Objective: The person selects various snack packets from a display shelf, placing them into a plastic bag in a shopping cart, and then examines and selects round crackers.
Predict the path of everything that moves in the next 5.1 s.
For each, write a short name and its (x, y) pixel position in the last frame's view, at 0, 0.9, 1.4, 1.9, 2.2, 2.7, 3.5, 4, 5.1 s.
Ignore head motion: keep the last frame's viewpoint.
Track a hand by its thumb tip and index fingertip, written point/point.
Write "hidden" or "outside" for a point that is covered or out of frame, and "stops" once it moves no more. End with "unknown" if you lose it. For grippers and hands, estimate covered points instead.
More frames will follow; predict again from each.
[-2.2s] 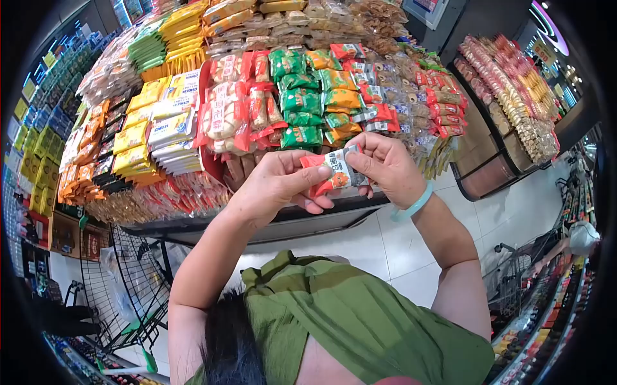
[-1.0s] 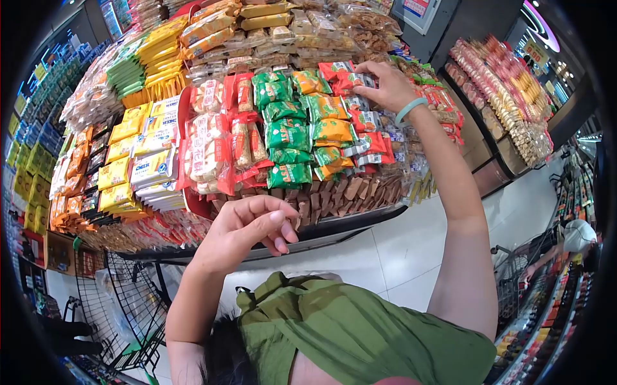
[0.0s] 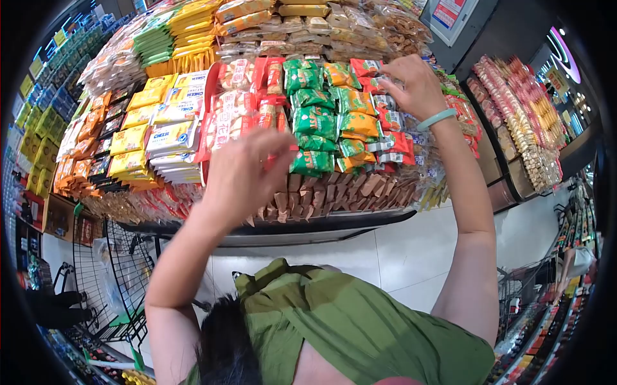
clear-wrapped nut pastry bar: hidden hidden hidden hidden hidden (141, 267) (138, 275) (99, 272) (83, 185)
left hand: (292, 152)/(291, 143) (279, 112)/(298, 101) (119, 206)/(116, 192) (113, 281)/(115, 278) (133, 283)/(135, 278) (142, 274)/(141, 266) (137, 275)/(137, 276) (95, 267)/(100, 271) (63, 160)/(75, 158)
right hand: (384, 83)/(387, 72) (332, 101)/(327, 96) (278, 212)/(257, 204) (145, 276)/(141, 274) (115, 278)/(111, 279) (118, 273)/(117, 273) (120, 273)/(120, 272) (96, 268)/(91, 261) (95, 211)/(89, 181)

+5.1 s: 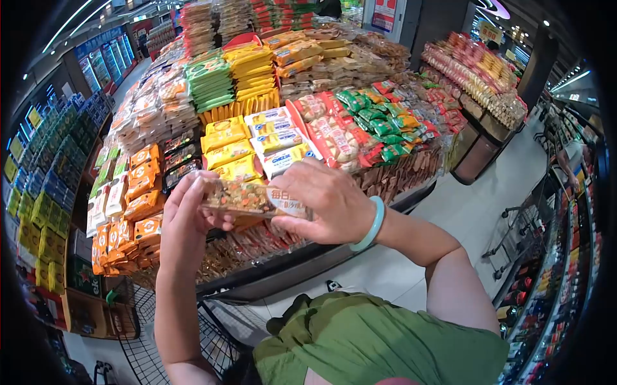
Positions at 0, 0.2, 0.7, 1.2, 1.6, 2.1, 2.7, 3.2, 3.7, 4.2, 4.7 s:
clear-wrapped nut pastry bar: (254, 198) (328, 125) (396, 45) (388, 54) (383, 56) (384, 60) (383, 60) hidden hidden hidden hidden
left hand: (198, 180)/(215, 178) (278, 107)/(289, 111) (323, 98)/(328, 101) (322, 110)/(327, 118) (327, 121)/(332, 129) (328, 128)/(334, 138) (324, 139)/(329, 148) (262, 179)/(273, 182) (161, 358)/(164, 358) (214, 351)/(215, 351) (211, 350)/(209, 352)
right hand: (282, 221)/(277, 185) (352, 145)/(350, 115) (403, 51)/(407, 53) (394, 59)/(401, 63) (388, 59)/(395, 64) (388, 58)/(390, 55) (388, 65)/(384, 55) (398, 61)/(394, 51) (269, 132)/(252, 134) (198, 341)/(189, 340) (203, 336)/(198, 334)

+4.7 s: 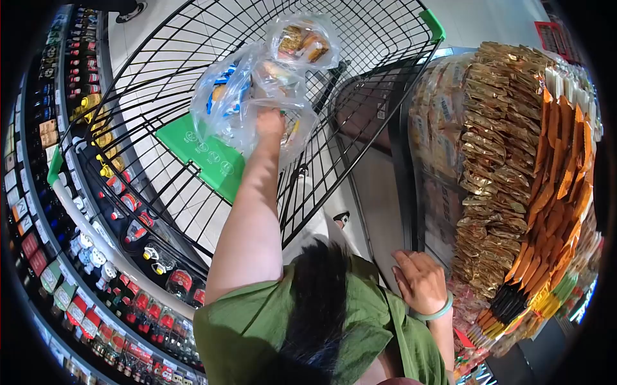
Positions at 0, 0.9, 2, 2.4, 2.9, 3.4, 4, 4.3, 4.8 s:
green snack packet: hidden (307, 132) (364, 178) (362, 183) (369, 193) (423, 222) (450, 326) (459, 351) (473, 373)
yellow and green snack packet: hidden hidden hidden hidden (279, 128) (360, 191) (459, 330) (472, 353) (483, 377)
left hand: (281, 117)/(276, 109) (309, 117)/(304, 130) (278, 148)/(279, 147) (277, 147)/(279, 146) (276, 112)/(280, 111) (405, 162)/(390, 174) (460, 334)/(457, 319) (468, 355)/(469, 344) (481, 379)/(480, 372)
right hand: (398, 271)/(398, 254) (341, 183)/(340, 160) (359, 180)/(366, 165) (357, 188)/(361, 171) (363, 199)/(367, 181) (421, 234)/(448, 210) (440, 348)/(473, 334) (459, 368)/(472, 358) (462, 381)/(476, 383)

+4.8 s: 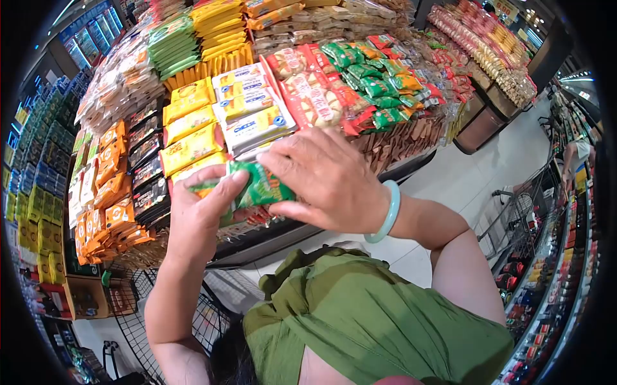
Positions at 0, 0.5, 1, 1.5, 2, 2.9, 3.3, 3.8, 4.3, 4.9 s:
green snack packet: (260, 186) (376, 87) (373, 56) (366, 62) (365, 67) stops
yellow and green snack packet: (212, 195) (341, 114) (337, 119) (343, 121) (345, 99) (398, 106) (406, 91) (387, 43) (382, 51) (375, 51)
left hand: (239, 175)/(245, 176) (365, 85)/(359, 91) (345, 86)/(350, 91) (351, 86)/(354, 94) (326, 66)/(334, 58) (390, 100)/(377, 99) (404, 78)/(387, 79) (371, 76)/(365, 75) (363, 94)/(360, 93) (360, 107)/(361, 108)
right hand: (280, 208)/(271, 161) (394, 99)/(387, 68) (386, 65)/(379, 46) (377, 72)/(369, 53) (387, 107)/(377, 95) (415, 113)/(412, 79) (414, 101)/(410, 74) (397, 48)/(388, 34) (398, 50)/(391, 43) (387, 54)/(378, 49)

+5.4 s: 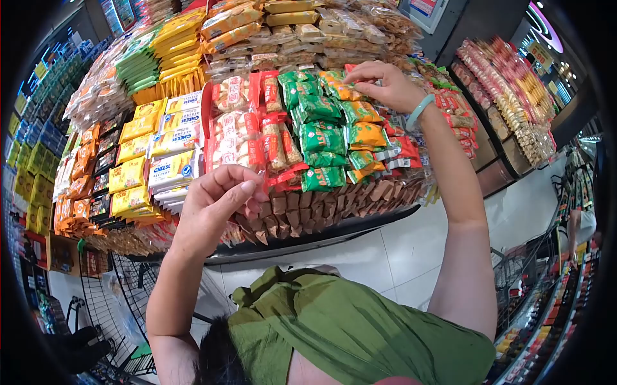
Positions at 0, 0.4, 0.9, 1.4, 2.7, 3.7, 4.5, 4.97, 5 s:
round cracker in clear wrapper: hidden hidden hidden hidden hidden hidden (128, 309) (95, 299) (93, 298)
round cracker in clear wrapper: hidden hidden hidden hidden hidden hidden (138, 317) (107, 311) (105, 311)
left hand: (250, 183)/(259, 180) (214, 210)/(227, 210) (86, 288)/(91, 283) (140, 312)/(139, 308) (162, 308)/(162, 311) (156, 300)/(158, 302) (133, 307)/(137, 307) (98, 304)/(103, 298) (97, 304)/(102, 297)
right hand: (357, 89)/(348, 80) (365, 87)/(355, 84) (199, 285)/(188, 283) (130, 319)/(125, 320) (124, 308)/(123, 306) (125, 308)/(124, 304) (124, 306)/(122, 302) (102, 301)/(102, 296) (100, 299)/(100, 295)

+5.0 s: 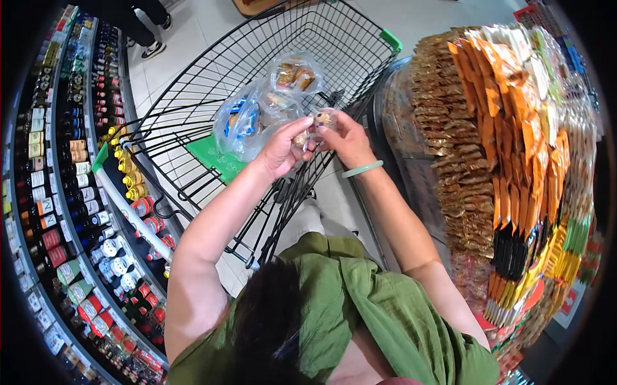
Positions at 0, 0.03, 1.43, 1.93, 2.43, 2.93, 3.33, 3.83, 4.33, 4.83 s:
round cracker in clear wrapper: (324, 120) (330, 120) (472, 354) (480, 373) (493, 381) (496, 364) stops
round cracker in clear wrapper: (301, 141) (303, 142) (472, 358) (478, 376) (481, 376) (479, 370) (478, 370) (479, 370) (475, 375) (472, 375)
left hand: (307, 119)/(319, 120) (309, 119)/(322, 120) (480, 353)/(474, 354) (485, 373)/(480, 374) (489, 373)/(486, 371) (488, 366)/(485, 364) (484, 367)/(482, 364) (490, 368)/(487, 362) (479, 377)/(482, 370) (473, 377)/(478, 368)
right hand: (320, 130)/(320, 113) (328, 128)/(324, 115) (469, 371)/(491, 347) (474, 376)/(489, 375) (492, 378)/(499, 376) (492, 363)/(500, 361) (489, 363)/(499, 359) (480, 380)/(489, 378) (468, 375)/(481, 372) (468, 380)/(478, 374)

